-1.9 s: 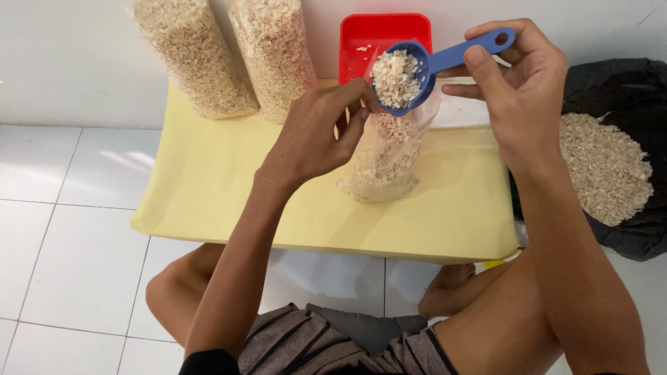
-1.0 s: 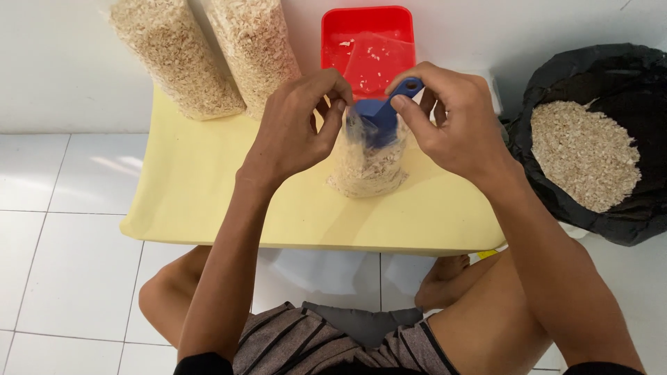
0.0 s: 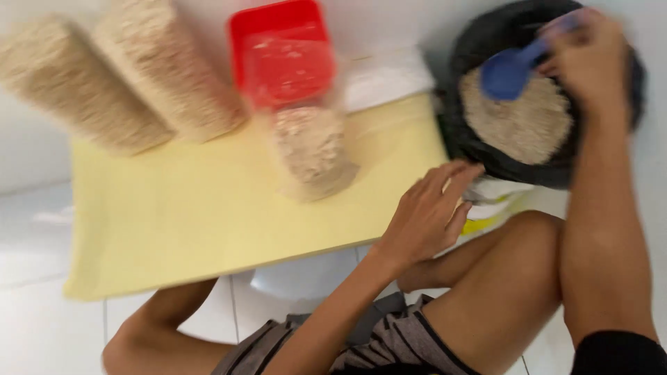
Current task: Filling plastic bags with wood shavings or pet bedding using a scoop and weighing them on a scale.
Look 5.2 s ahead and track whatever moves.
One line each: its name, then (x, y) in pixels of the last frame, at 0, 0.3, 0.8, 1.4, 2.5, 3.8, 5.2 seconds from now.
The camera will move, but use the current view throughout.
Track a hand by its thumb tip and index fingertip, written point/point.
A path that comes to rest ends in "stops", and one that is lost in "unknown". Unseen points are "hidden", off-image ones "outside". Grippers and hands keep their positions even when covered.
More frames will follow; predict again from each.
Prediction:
blue plastic scoop: (516, 67) (500, 130) (508, 126) (515, 112) (531, 59) (270, 119) (487, 106)
partly filled clear bag of shavings: (307, 133) (307, 133) (307, 133) (307, 133) (307, 133) (301, 151) (295, 129)
left hand: (463, 207)/(476, 167) (471, 204)/(497, 154) (463, 207)/(493, 154) (462, 210)/(490, 155) (483, 202)/(493, 150) (223, 132)/(227, 142) (458, 216)/(482, 177)
right hand: (559, 39)/(553, 36) (520, 105)/(517, 103) (511, 117)/(509, 113) (554, 85)/(540, 90) (594, 42)/(582, 38) (281, 97)/(275, 90) (520, 81)/(515, 85)

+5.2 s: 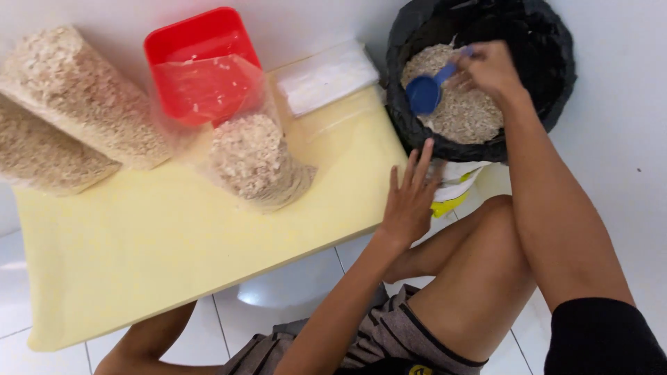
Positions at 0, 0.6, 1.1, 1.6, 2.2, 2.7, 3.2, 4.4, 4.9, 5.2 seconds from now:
blue plastic scoop: (429, 90) (433, 87) (427, 103) (448, 81) (452, 82) (452, 19) (240, 23) (167, 161) (312, 31) (446, 24)
partly filled clear bag of shavings: (242, 146) (242, 146) (242, 146) (242, 146) (242, 146) (242, 146) (242, 146) (218, 180) (222, 167) (247, 159)
left hand: (420, 202)/(434, 161) (427, 180)/(448, 138) (424, 192)/(447, 140) (422, 191)/(446, 140) (422, 193)/(446, 140) (372, 221)/(381, 190) (152, 199)/(119, 154) (121, 175)/(114, 177) (170, 209)/(109, 178) (270, 224)/(219, 181)
right hand: (455, 60)/(452, 64) (441, 82)/(441, 79) (428, 75)/(431, 85) (483, 46)/(472, 60) (492, 47)/(480, 60) (514, 4)/outside outside (213, 120)/(197, 118) outside outside

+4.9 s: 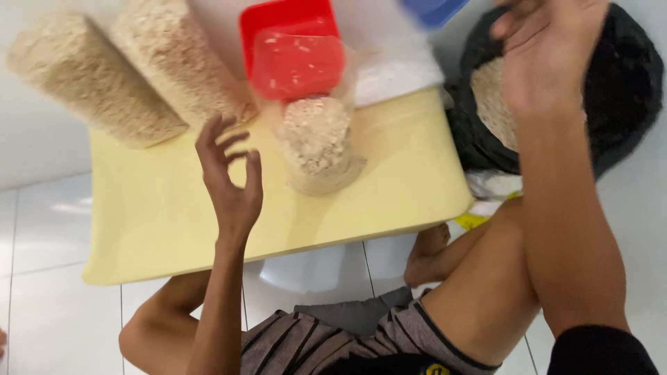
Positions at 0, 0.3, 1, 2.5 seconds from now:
blue plastic scoop: (436, 9) (549, 31) (524, 112) (524, 112)
left hand: (259, 156)/(221, 114) (331, 196)/(293, 145) (336, 190)/(306, 142) (335, 192)/(290, 132)
right hand: outside (640, 11)/(630, 8) (409, 142)/(407, 81) (333, 192)/(343, 125)

